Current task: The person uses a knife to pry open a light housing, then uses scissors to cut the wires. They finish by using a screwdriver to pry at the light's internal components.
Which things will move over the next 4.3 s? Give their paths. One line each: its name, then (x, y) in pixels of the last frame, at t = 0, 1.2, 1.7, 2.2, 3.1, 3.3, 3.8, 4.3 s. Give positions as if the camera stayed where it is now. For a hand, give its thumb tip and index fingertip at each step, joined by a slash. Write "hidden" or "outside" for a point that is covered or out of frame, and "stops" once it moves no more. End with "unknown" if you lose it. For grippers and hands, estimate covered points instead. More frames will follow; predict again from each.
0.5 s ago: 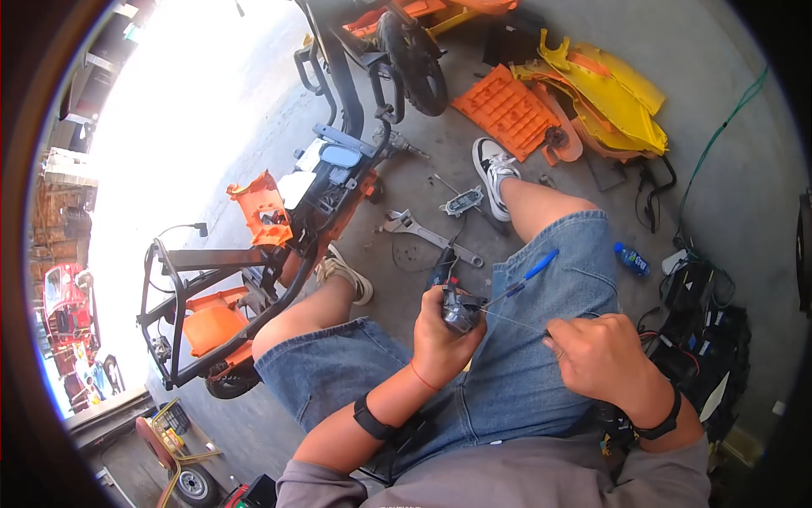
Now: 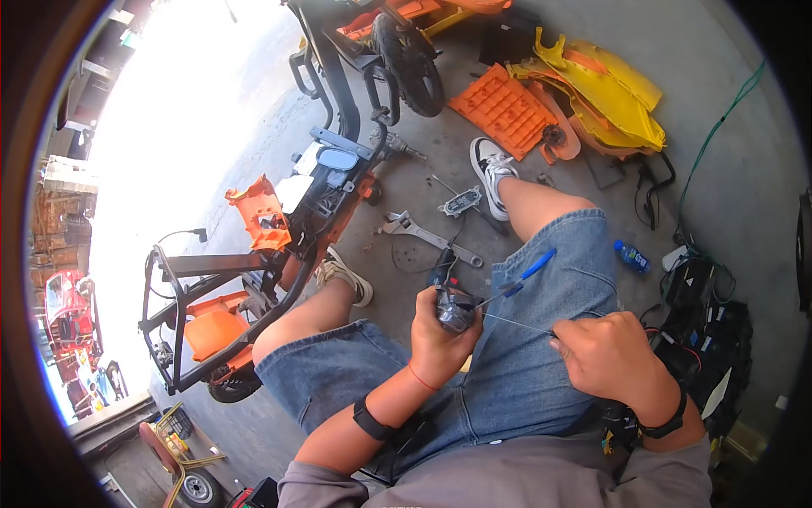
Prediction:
small black and chrome light housing: (455, 310) (461, 310) (472, 311) (472, 310) (467, 300) (469, 294) (472, 292) (475, 290)
thin screwdriver with dark handle: (549, 333) (533, 328) (553, 348) (553, 328) (567, 328) (582, 273) (550, 267) (524, 262)
left hand: (478, 314)/(448, 294) (478, 315)/(451, 291) (480, 313)/(455, 287) (483, 316)/(459, 290) (478, 309)/(457, 282) (481, 307)/(459, 269) (476, 319)/(462, 297) (487, 314)/(469, 277)
right hand: (556, 345)/(568, 343) (557, 341)/(560, 336) (566, 363)/(574, 350) (565, 340)/(570, 331) (579, 339)/(584, 325) (578, 290)/(581, 262) (525, 292)/(527, 271) (532, 283)/(536, 262)

